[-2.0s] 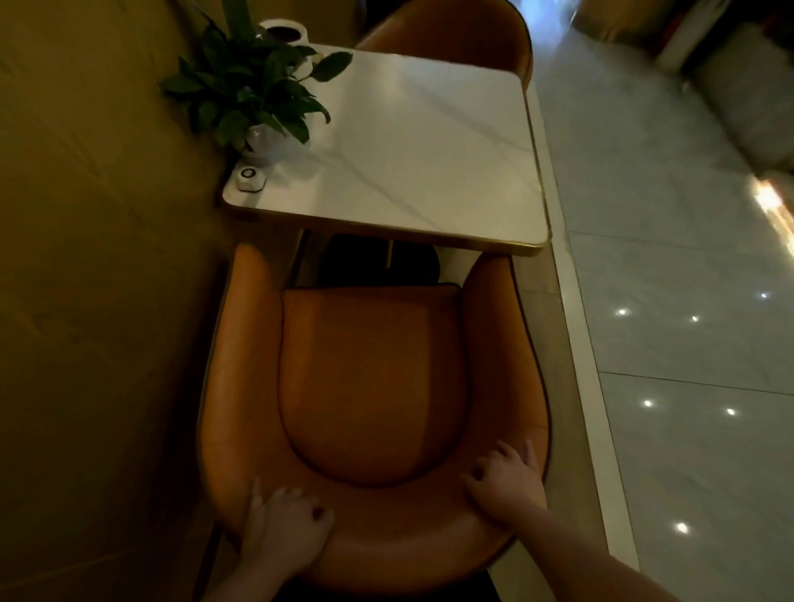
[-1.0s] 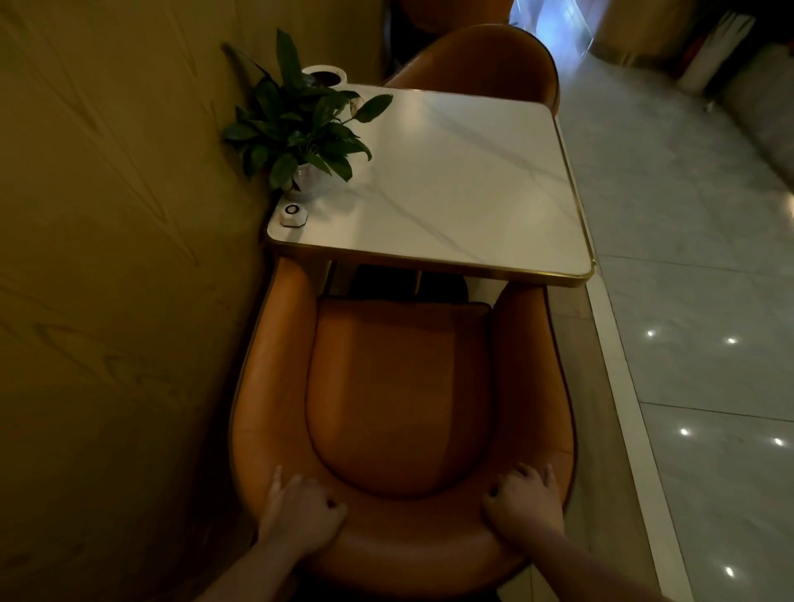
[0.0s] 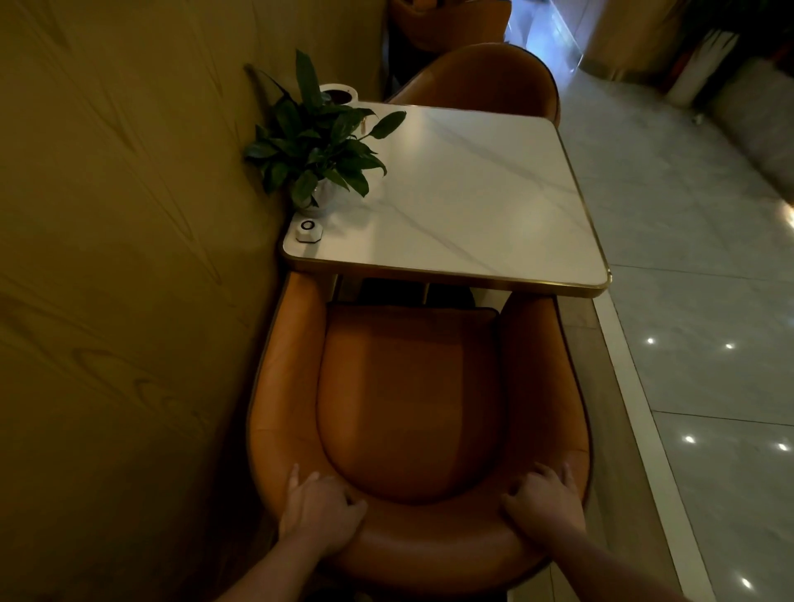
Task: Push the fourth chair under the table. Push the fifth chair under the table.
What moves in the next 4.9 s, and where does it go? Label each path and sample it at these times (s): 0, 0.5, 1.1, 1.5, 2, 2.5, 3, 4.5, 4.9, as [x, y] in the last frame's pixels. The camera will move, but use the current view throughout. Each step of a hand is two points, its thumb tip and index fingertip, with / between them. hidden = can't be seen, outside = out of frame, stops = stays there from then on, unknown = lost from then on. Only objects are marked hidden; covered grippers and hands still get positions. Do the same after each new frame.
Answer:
left hand: [362, 493]/[348, 501] [356, 503]/[342, 510] [353, 500]/[345, 504] [374, 474]/[363, 457] [441, 432]/[417, 409] [490, 403]/[461, 374] [582, 317]/[554, 288] [618, 107]/[600, 100] [606, 73]/[587, 68]
right hand: [505, 493]/[510, 500] [500, 504]/[509, 509] [501, 503]/[500, 512] [501, 482]/[502, 482] [554, 438]/[551, 436] [571, 395]/[566, 389] [651, 318]/[639, 312] [647, 100]/[640, 102] [623, 64]/[612, 64]

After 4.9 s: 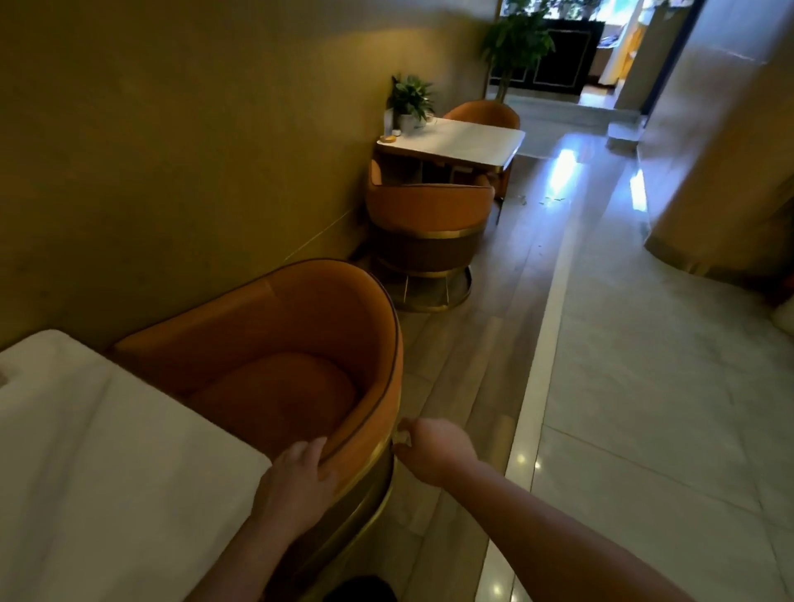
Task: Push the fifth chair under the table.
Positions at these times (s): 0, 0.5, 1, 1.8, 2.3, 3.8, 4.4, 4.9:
orange leather tub chair: [285, 385] [285, 385] [285, 385] [304, 360] [301, 351] [300, 316] [298, 312] [299, 297]
left hand: [339, 454]/[325, 420] [375, 309]/[355, 302] [379, 273]/[345, 292] [372, 274]/[346, 298] [351, 269]/[351, 289] [365, 257]/[341, 276] [358, 250]/[340, 273] [336, 234]/[332, 257]
right hand: [397, 437]/[396, 419] [395, 295]/[390, 295] [363, 268]/[353, 268] [320, 288]/[305, 281] [321, 288]/[293, 277] [331, 238]/[316, 264] [338, 231]/[324, 259] [325, 222]/[314, 243]

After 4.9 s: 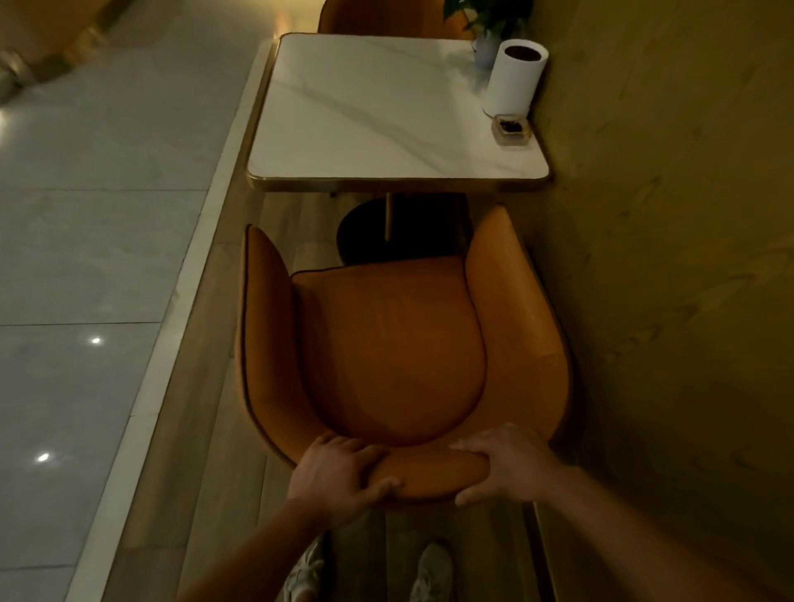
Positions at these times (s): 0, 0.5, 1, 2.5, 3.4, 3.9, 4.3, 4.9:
orange leather tub chair: [397, 360] [416, 368] [406, 363] [423, 308] [425, 312] [423, 308] [423, 300] [423, 301]
left hand: [398, 477]/[389, 446] [414, 475]/[397, 450] [409, 470]/[389, 449] [407, 363]/[384, 363] [408, 345]/[384, 356] [408, 344]/[374, 357] [409, 334]/[378, 350] [408, 334]/[383, 346]
right hand: [453, 502]/[442, 445] [469, 512]/[457, 444] [462, 502]/[453, 440] [440, 367]/[449, 368] [450, 347]/[461, 354] [448, 346]/[460, 353] [449, 335]/[463, 348] [451, 334]/[460, 344]

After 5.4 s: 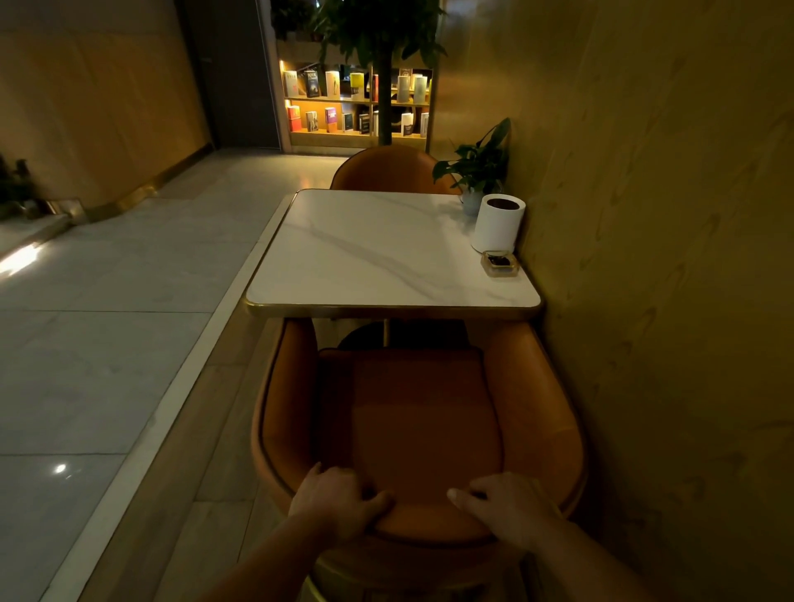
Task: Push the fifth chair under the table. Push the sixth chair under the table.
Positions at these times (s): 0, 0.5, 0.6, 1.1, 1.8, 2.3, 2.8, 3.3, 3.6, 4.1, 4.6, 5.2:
orange leather tub chair: [413, 444] [425, 461] [425, 461] [425, 461] [425, 461] hidden hidden hidden hidden hidden hidden hidden
left hand: [393, 485]/[371, 505] [363, 477]/[354, 446] [356, 478]/[342, 433] [250, 520]/[217, 444] outside unknown
right hand: [446, 486]/[465, 510] [456, 465]/[467, 457] [457, 461]/[467, 449] [342, 467]/[352, 427] outside unknown

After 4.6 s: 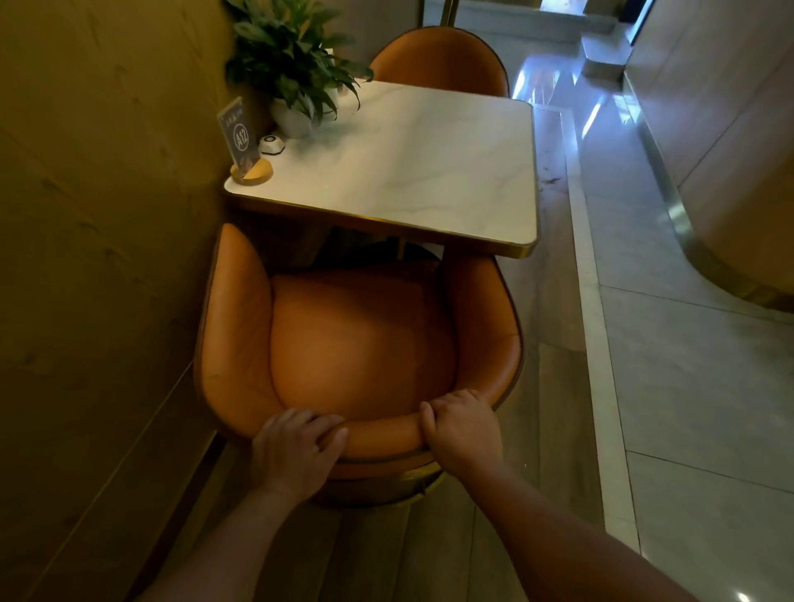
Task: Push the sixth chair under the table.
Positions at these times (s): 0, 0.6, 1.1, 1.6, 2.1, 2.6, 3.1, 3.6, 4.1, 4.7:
orange leather tub chair: [360, 354] [346, 343] [343, 340] [337, 335] [334, 330] stops
left hand: [345, 430]/[340, 431] [288, 390]/[285, 395] [278, 375]/[271, 387] [258, 348]/[253, 358] [261, 350]/[254, 360] [251, 356]/[236, 373] [252, 354]/[249, 366] [249, 358]/[251, 368] [256, 346]/[266, 322] [387, 287]/[376, 257]
right hand: [427, 401]/[431, 425] [360, 395]/[372, 412] [357, 385]/[367, 411] [332, 365]/[336, 393] [330, 365]/[341, 393] [323, 375]/[335, 402] [324, 367]/[334, 388] [320, 370]/[337, 382] [325, 354]/[344, 347] [491, 282]/[491, 267]

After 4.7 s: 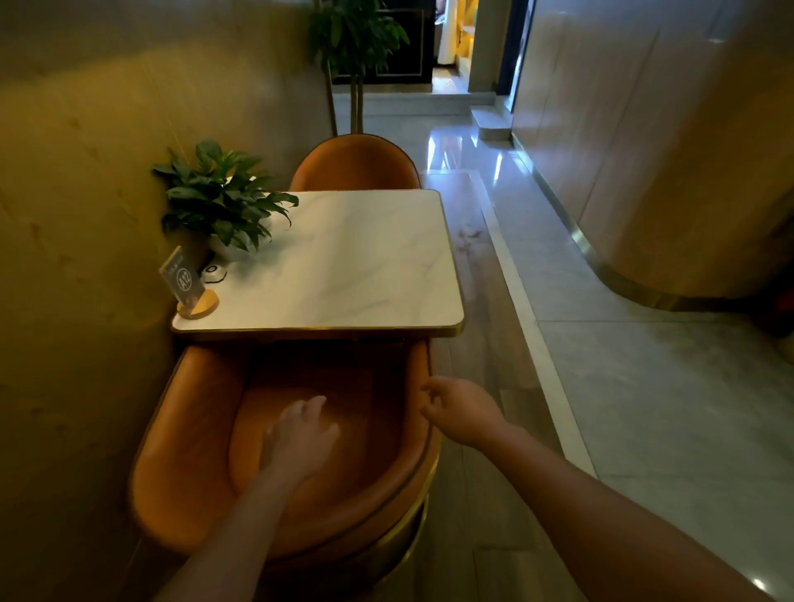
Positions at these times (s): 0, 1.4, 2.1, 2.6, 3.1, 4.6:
left hand: [336, 417]/[323, 388] [452, 195]/[435, 190] [419, 153]/[407, 152] [407, 138]/[394, 140] [377, 136]/[370, 143] [367, 130]/[373, 138]
right hand: [420, 398]/[420, 379] [478, 177]/[472, 179] [434, 140]/[431, 145] [415, 127]/[415, 131] [376, 123]/[374, 128] [358, 138]/[354, 142]

